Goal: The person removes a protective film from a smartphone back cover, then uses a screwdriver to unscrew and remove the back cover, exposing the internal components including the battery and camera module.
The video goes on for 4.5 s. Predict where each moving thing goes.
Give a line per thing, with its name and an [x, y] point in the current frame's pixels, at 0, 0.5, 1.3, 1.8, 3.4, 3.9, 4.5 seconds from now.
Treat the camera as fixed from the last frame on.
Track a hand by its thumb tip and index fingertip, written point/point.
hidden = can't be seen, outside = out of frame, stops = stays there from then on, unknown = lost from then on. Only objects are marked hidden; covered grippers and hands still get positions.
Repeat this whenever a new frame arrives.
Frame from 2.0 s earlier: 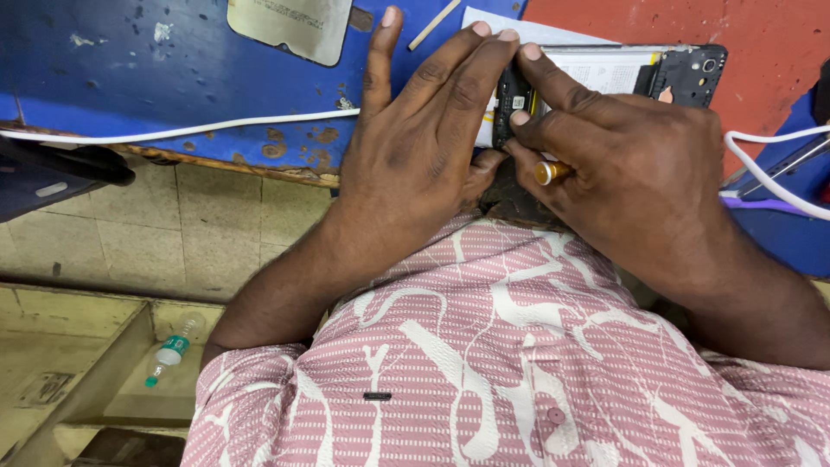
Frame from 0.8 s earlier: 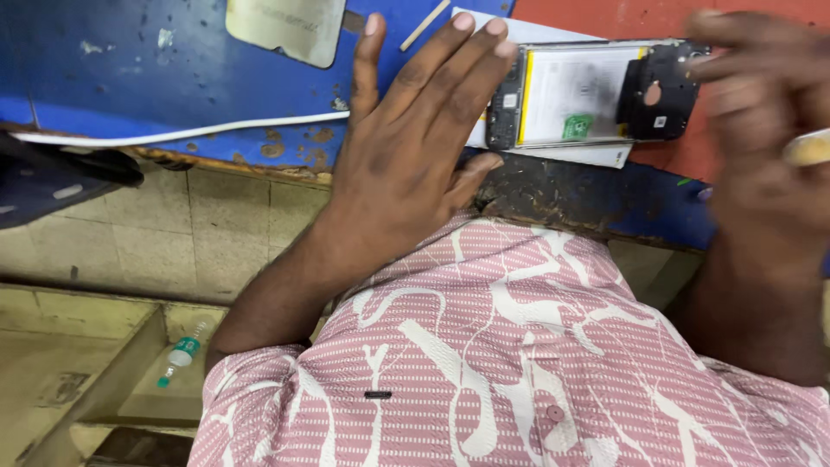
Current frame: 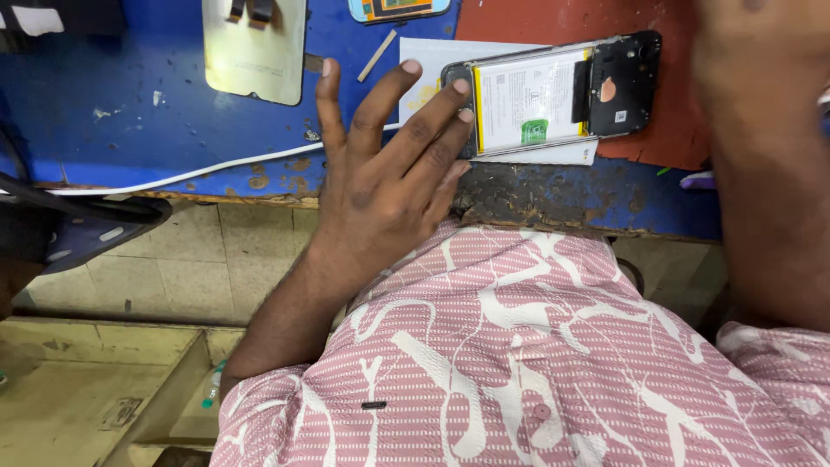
opened smartphone with exposed battery: [551, 95] [550, 98] [518, 106] [516, 107] [506, 116] [547, 112] [549, 109]
left hand: [457, 168]/[460, 127] [464, 170]/[467, 122] [478, 167]/[458, 107] [477, 167]/[462, 110] [479, 166]/[465, 113] [491, 176]/[468, 116] [478, 165]/[464, 125]

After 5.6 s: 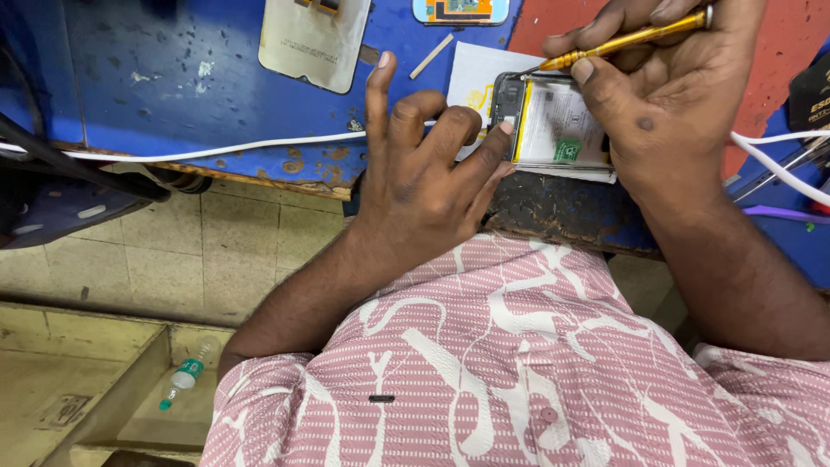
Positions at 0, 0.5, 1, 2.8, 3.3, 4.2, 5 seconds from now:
gold precision screwdriver: [625, 42] [609, 76] [559, 55] hidden hidden [701, 23] [607, 100]
opened smartphone with exposed battery: [576, 122] [558, 125] [563, 135] [586, 130] [591, 130] [584, 126] [552, 134]
left hand: [504, 168]/[507, 133] [504, 171]/[508, 130] [499, 174]/[508, 132] [512, 179]/[508, 136] [516, 183]/[506, 146] [500, 177]/[507, 144] [491, 162]/[498, 145]
right hand: [594, 71]/[657, 25] [583, 81]/[642, 63] [531, 88]/[575, 47] unknown

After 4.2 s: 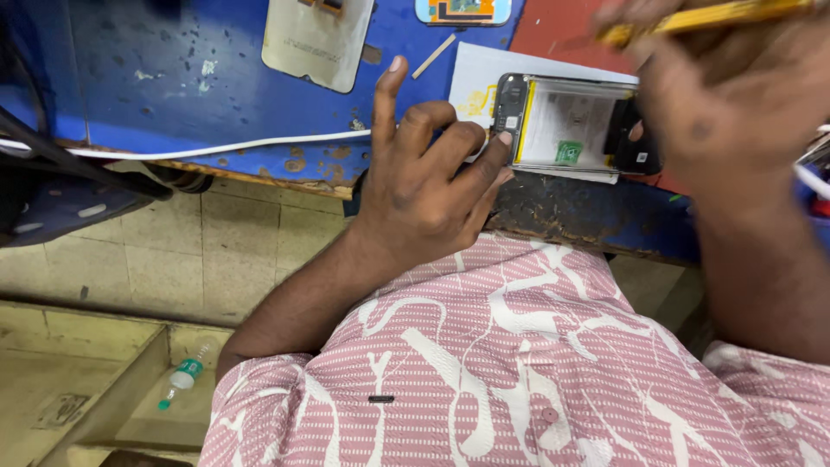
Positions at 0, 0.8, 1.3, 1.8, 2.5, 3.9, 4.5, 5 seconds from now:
gold precision screwdriver: [700, 19] [607, 97] [601, 120] hidden hidden [681, 68] [616, 121] [540, 136]
opened smartphone with exposed battery: [584, 123] [552, 132] [534, 138] [509, 86] [587, 90] [585, 124] [556, 105] [585, 109]
left hand: [500, 175]/[506, 142] [491, 160]/[498, 143] [487, 162]/[507, 134] [486, 167]/[505, 142] [483, 174]/[493, 158] [485, 164]/[502, 156] [488, 160]/[486, 168] [480, 163]/[495, 154]
right hand: [644, 71]/[722, 28] [578, 104]/[636, 79] [543, 118]/[580, 101] [514, 143]/[516, 119] [499, 146]/[496, 114] [635, 79]/[693, 46] [587, 129]/[654, 106] [537, 155]/[566, 137]

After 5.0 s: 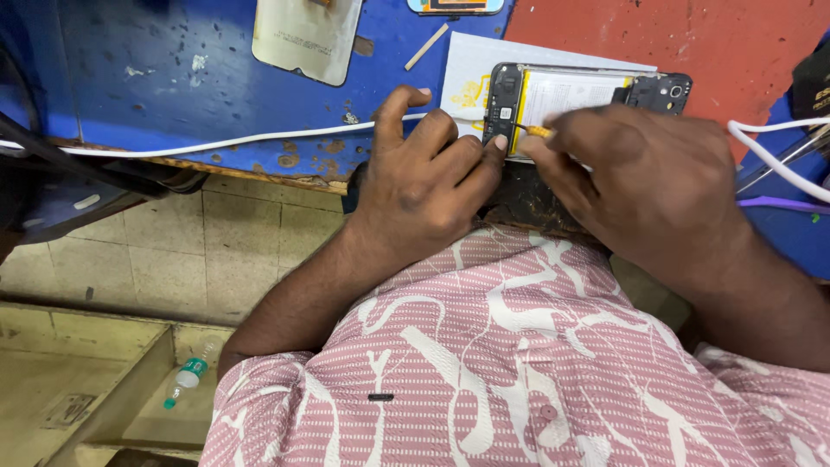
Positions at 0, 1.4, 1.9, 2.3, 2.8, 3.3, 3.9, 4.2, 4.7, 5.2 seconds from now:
gold precision screwdriver: [541, 131] hidden hidden [658, 89] [580, 126] [519, 121] hidden hidden hidden outside
opened smartphone with exposed battery: [586, 104] [585, 117] [588, 119] [576, 117] [557, 98] [590, 79] [602, 120] [649, 96] [626, 115] [609, 132]
left hand: [481, 159]/[496, 149] [486, 158]/[499, 152] [486, 160]/[502, 151] [485, 163]/[495, 156] [481, 161]/[483, 161] [491, 164]/[487, 162] [484, 215]/[496, 197] [499, 197]/[525, 171] [498, 204]/[513, 186] [522, 189]/[528, 167]
right hand: [538, 151]/[567, 133] [659, 32]/[677, 11] [687, 8]/[699, 48] [601, 104]/[654, 99] [551, 133]/[596, 119] [510, 153]/[534, 122] [512, 185]/[502, 163] [539, 173]/[517, 135] [533, 184]/[503, 145] outside

